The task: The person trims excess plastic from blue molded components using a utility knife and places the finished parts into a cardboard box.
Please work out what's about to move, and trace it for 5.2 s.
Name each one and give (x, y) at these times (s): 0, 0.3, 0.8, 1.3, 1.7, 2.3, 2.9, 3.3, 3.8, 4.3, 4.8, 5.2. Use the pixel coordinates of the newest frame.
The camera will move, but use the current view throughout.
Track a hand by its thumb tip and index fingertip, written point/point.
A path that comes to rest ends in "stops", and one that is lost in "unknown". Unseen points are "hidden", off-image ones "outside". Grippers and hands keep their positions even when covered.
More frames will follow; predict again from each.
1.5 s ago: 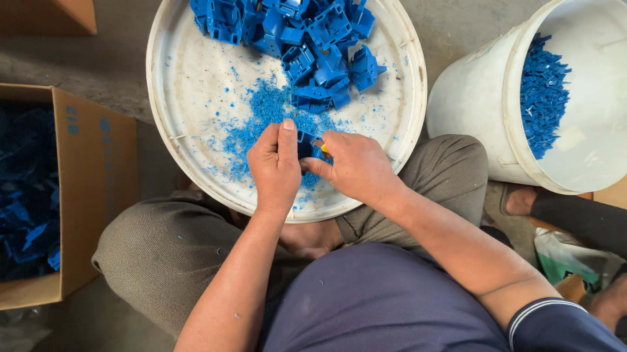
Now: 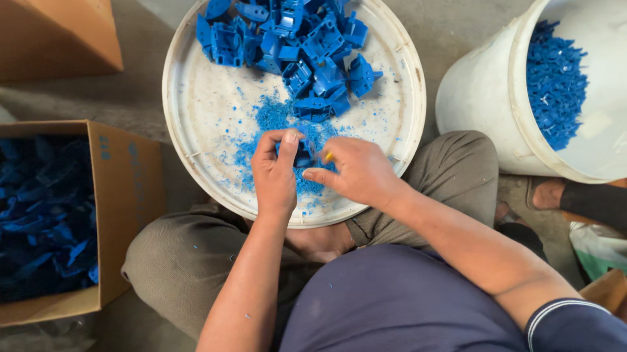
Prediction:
blue molded plastic part: (303, 154) (303, 165) (303, 166) (303, 162) (302, 160) (301, 158) (296, 156) (293, 151) (290, 149) (295, 160) (292, 154) (297, 156)
yellow utility knife: (329, 156) (323, 153) (321, 159) (321, 157) (319, 157) (318, 164) (324, 171) (324, 157) (320, 159) (326, 142) (330, 171) (318, 157)
left hand: (290, 138)/(295, 141) (294, 135)/(300, 148) (297, 133)/(300, 149) (297, 130)/(299, 149) (294, 127)/(296, 147) (291, 126)/(294, 146) (273, 125)/(280, 139) (266, 134)/(274, 139) (261, 129)/(270, 134) (277, 128)/(285, 141) (269, 124)/(276, 141) (277, 125)/(278, 137)
right hand: (305, 181)/(328, 163) (304, 203)/(323, 157) (300, 199)/(322, 163) (299, 195)/(322, 160) (298, 192)/(326, 159) (296, 191)/(324, 168) (299, 187)/(329, 180) (299, 174)/(324, 165) (314, 162)/(324, 165) (300, 139)/(315, 134) (309, 184)/(320, 167) (295, 185)/(311, 154)

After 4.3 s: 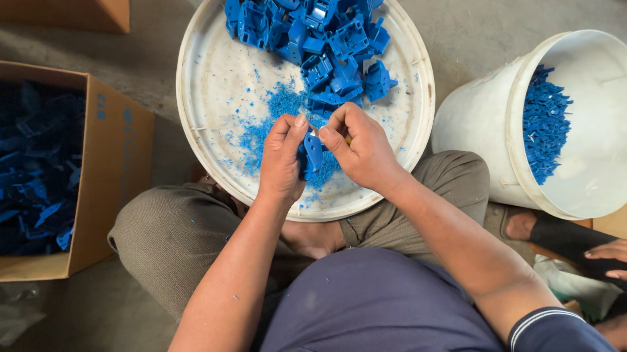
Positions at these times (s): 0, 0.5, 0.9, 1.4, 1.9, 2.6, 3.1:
yellow utility knife: (346, 140) (343, 169) (335, 153) stops
left hand: (299, 118)/(303, 133) (291, 113)/(294, 131) (299, 116)/(295, 128) (302, 112)/(298, 131) (303, 113)/(299, 131) (308, 116)/(299, 136) (314, 118)/(303, 137)
right hand: (322, 132)/(336, 131) (322, 179)/(333, 164) (309, 177)/(327, 150) (310, 176)/(331, 150) (311, 174)/(332, 151) (311, 172)/(330, 152) (312, 181)/(335, 155)

